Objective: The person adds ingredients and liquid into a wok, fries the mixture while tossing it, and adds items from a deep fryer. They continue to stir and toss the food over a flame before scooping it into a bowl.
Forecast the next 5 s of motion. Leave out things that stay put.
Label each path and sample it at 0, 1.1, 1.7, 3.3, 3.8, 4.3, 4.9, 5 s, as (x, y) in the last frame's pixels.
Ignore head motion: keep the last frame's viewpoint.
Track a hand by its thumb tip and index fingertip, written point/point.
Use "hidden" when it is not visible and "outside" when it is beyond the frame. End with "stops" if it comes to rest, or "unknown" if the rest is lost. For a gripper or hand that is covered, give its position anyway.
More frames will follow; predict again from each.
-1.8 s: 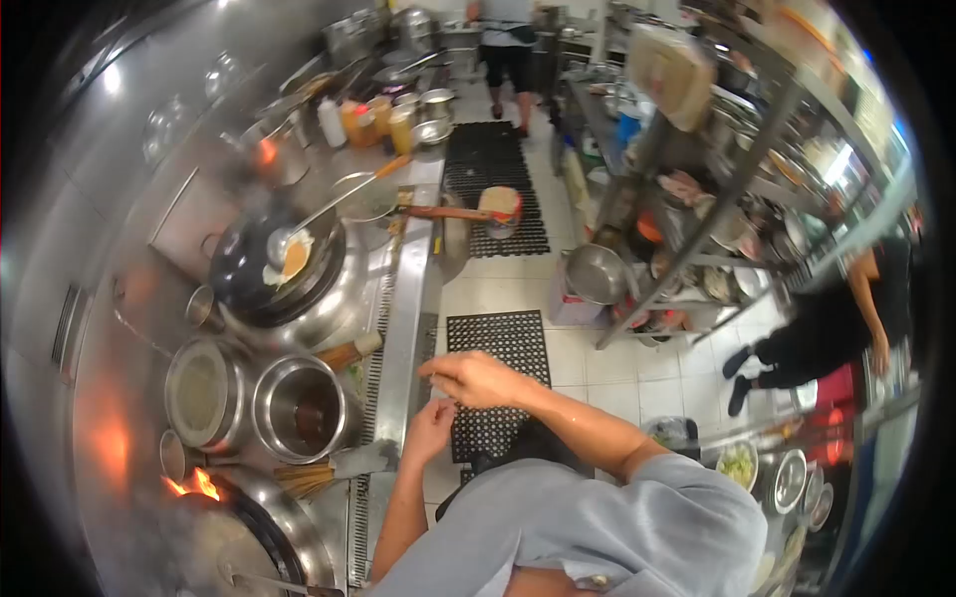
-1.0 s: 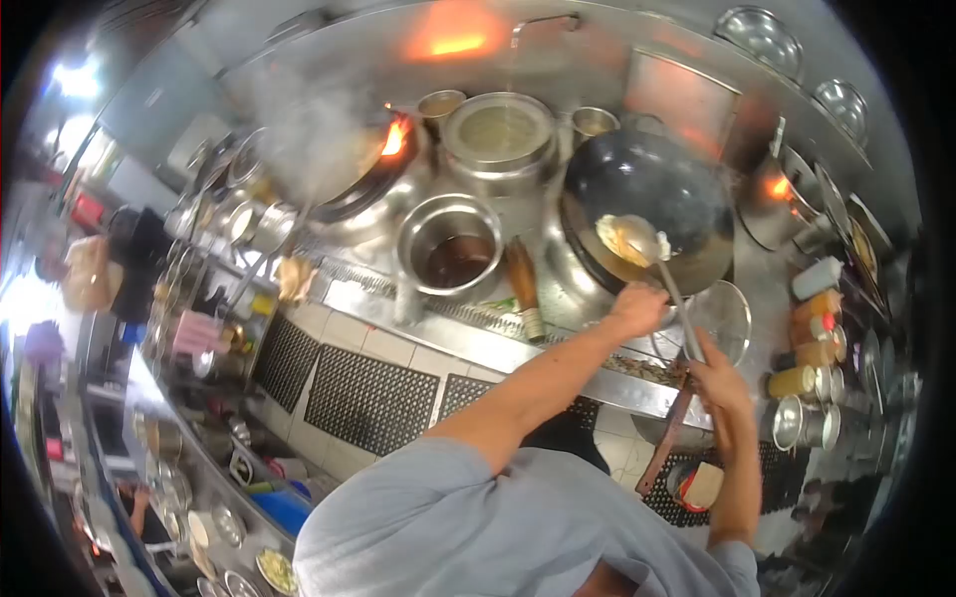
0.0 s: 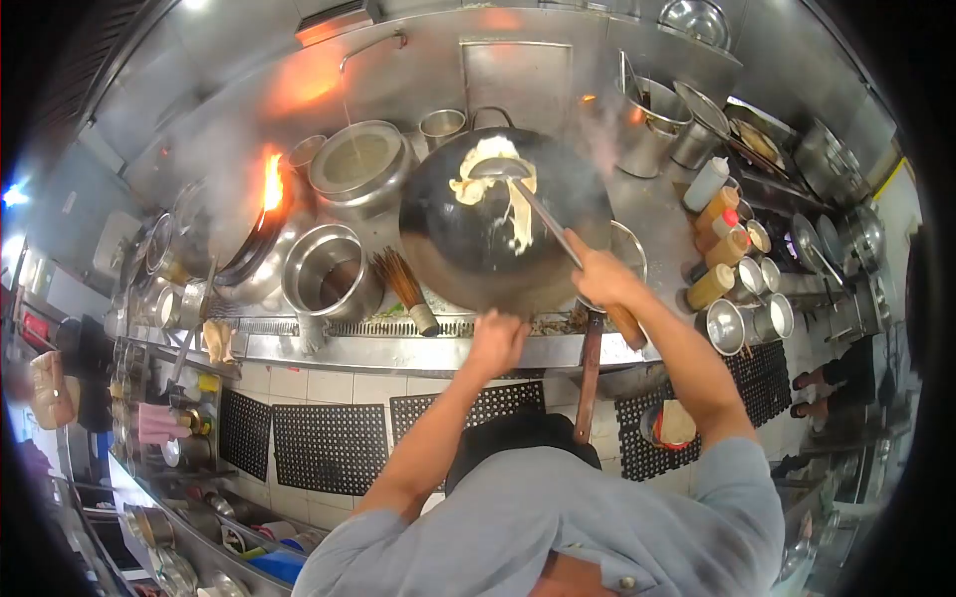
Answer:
large black wok: (505, 221) (505, 206) (503, 226) (500, 184) stops
long steel ladle with wooden handle: (553, 225) (570, 227) (566, 229) (532, 236) stops
left hand: (524, 329)/(514, 337) (526, 263)/(513, 273) (525, 325)/(515, 329) (381, 559)/(384, 562) (334, 526)/(338, 525) (330, 545)/(338, 545) (282, 516)/(291, 518) (283, 515)/(293, 518)
right hand: (582, 272)/(573, 230) (600, 274)/(593, 236) (595, 280)/(588, 239) (556, 376)/(545, 375) (318, 408)/(320, 396) (305, 382)/(312, 378) (296, 383)/(301, 382) (295, 383)/(300, 381)

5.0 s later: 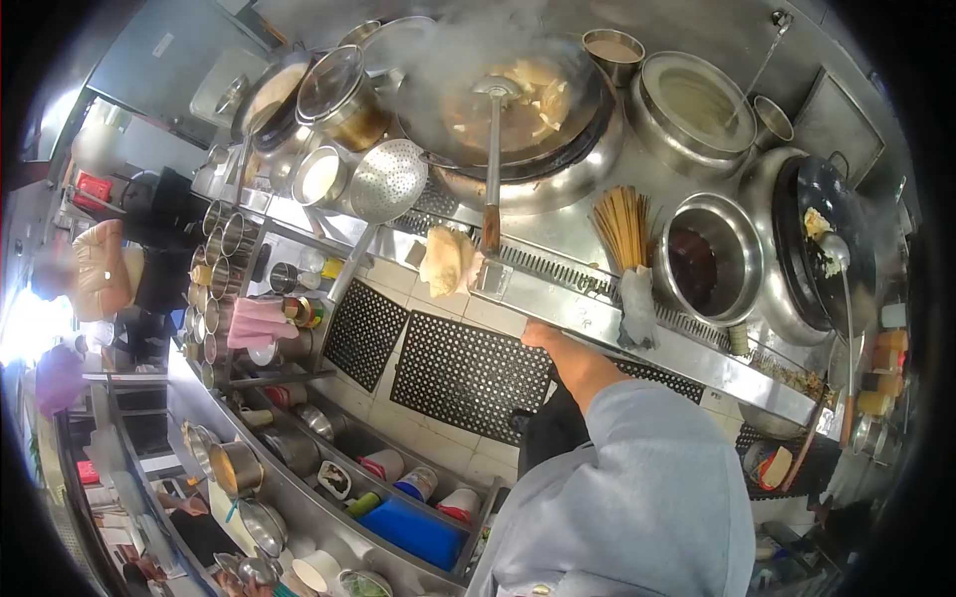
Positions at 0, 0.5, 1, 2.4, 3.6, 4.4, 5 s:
long steel ladle with wooden handle: (848, 331) hidden hidden hidden (865, 374) (894, 379) (884, 320)
steel bowl for rice and chopped vegetables: outside outside outside (412, 528) (866, 240) (903, 221) (825, 345)
left hand: (474, 503)/(481, 504) (486, 538)/(492, 538) (383, 585)/(383, 579) (440, 539)/(424, 515) (842, 233)/(846, 205) (883, 219)/(891, 192) (806, 387)/(787, 360)
right hand: (526, 334)/(527, 330) (524, 334)/(524, 324) (517, 395)/(515, 378) (659, 292)/(657, 220) (852, 423)/(856, 403) (879, 443)/(892, 415) (877, 391)/(889, 360)

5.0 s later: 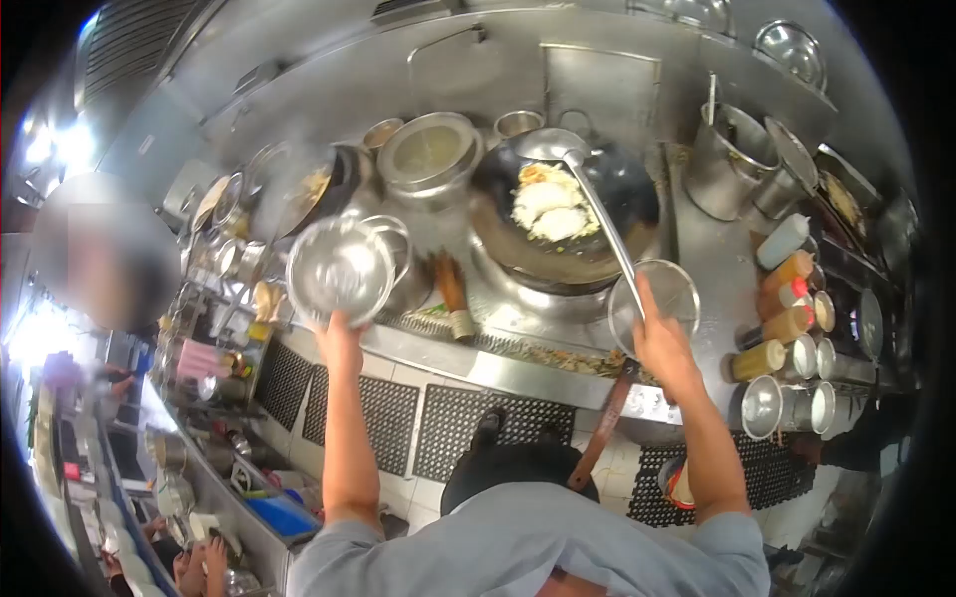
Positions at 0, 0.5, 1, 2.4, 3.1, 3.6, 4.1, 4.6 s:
large black wok: (565, 209) (565, 209) (565, 209) (540, 244) (548, 244) (551, 225) (550, 219) (549, 214)
long steel ladle with wooden handle: (609, 231) (611, 250) (555, 214) (595, 139) (609, 162) (579, 188) (583, 184) (587, 181)
steel bowl for rice and chopped vegetables: (341, 273) (274, 529) (248, 560) stops
left hand: (345, 311)/(317, 294) (274, 539)/(281, 539) (274, 507)/(280, 504) (523, 357)/(511, 356) (530, 361)/(522, 361) (542, 318)/(534, 318) unknown
right hand: (642, 323)/(643, 274) (603, 310)/(595, 277) (515, 220)/(533, 203) (599, 62)/(602, 64) (605, 96)/(608, 96) (578, 123)/(580, 132) unknown

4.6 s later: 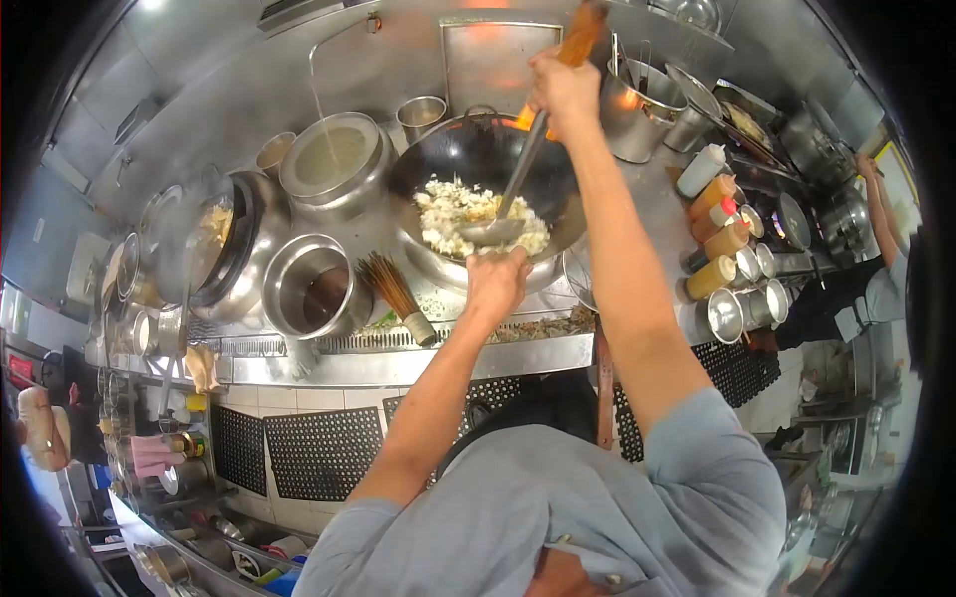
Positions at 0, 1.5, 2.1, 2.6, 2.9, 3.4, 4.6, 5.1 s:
long steel ladle with wooden handle: (529, 149) (528, 140) (545, 153) (544, 254) (548, 249) (548, 249) (567, 151) (543, 140)
beige cloth: (200, 366) (200, 366) (200, 366) (200, 366) (200, 366) (200, 361) (495, 280) (495, 284)
left hand: (521, 281)/(519, 282) (520, 285)/(518, 282) (520, 322)/(517, 319) (504, 285)/(496, 269) (264, 412)/(266, 408) (194, 364)/(190, 363) (497, 260)/(500, 258) (496, 281)/(498, 278)
right hand: (541, 62)/(543, 61) (538, 79)/(539, 80) (573, 99)/(577, 94) (546, 328)/(544, 315) (476, 383)/(471, 372) (452, 360)/(453, 354) (601, 98)/(605, 96) (558, 38)/(563, 35)

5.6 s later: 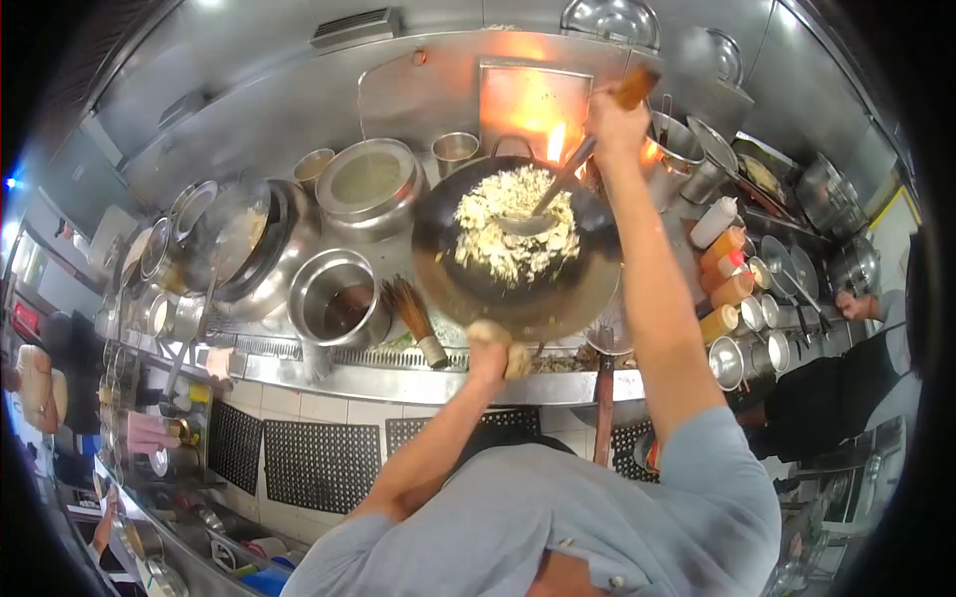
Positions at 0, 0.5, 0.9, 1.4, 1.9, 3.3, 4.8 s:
large black wok: (515, 249) (509, 232) (514, 262) (518, 232) (502, 231) (509, 252) (505, 256)
long steel ladle with wooden handle: (569, 169) (553, 198) (575, 154) (612, 192) (542, 197) (551, 191) (547, 191)
beige cloth: (503, 351) (502, 315) (504, 370) (496, 303) (498, 308) (512, 336) (511, 334)
left hand: (501, 320)/(502, 320) (505, 300)/(510, 296) (509, 336)/(505, 326) (500, 289)/(501, 287) (500, 308)/(498, 302) (512, 306)/(514, 302) (513, 308)/(513, 302)
right hand: (599, 90)/(605, 89) (577, 148)/(580, 147) (593, 87)/(598, 79) (651, 122)/(657, 122) (560, 113)/(560, 111) (565, 122)/(565, 122) (564, 127)/(565, 126)

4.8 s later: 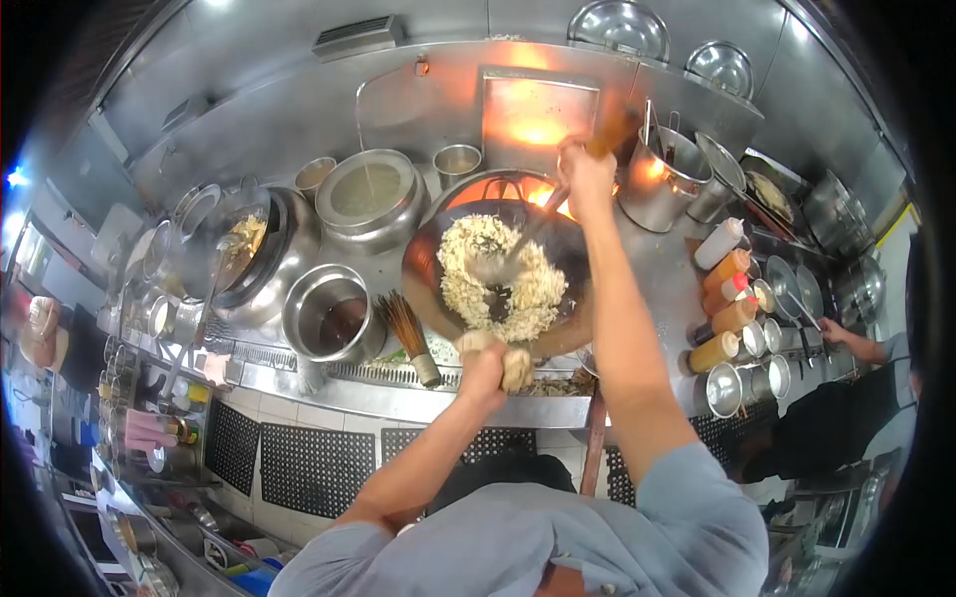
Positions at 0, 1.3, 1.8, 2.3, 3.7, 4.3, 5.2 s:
large black wok: (500, 278) hidden (503, 264) (505, 277) (503, 257) (500, 251) (511, 264)
long steel ladle with wooden handle: (544, 215) hidden (536, 220) (582, 187) (540, 233) (543, 239) (595, 265)
beige cloth: (502, 360) hidden (502, 358) (502, 382) (501, 330) (498, 321) (506, 335)

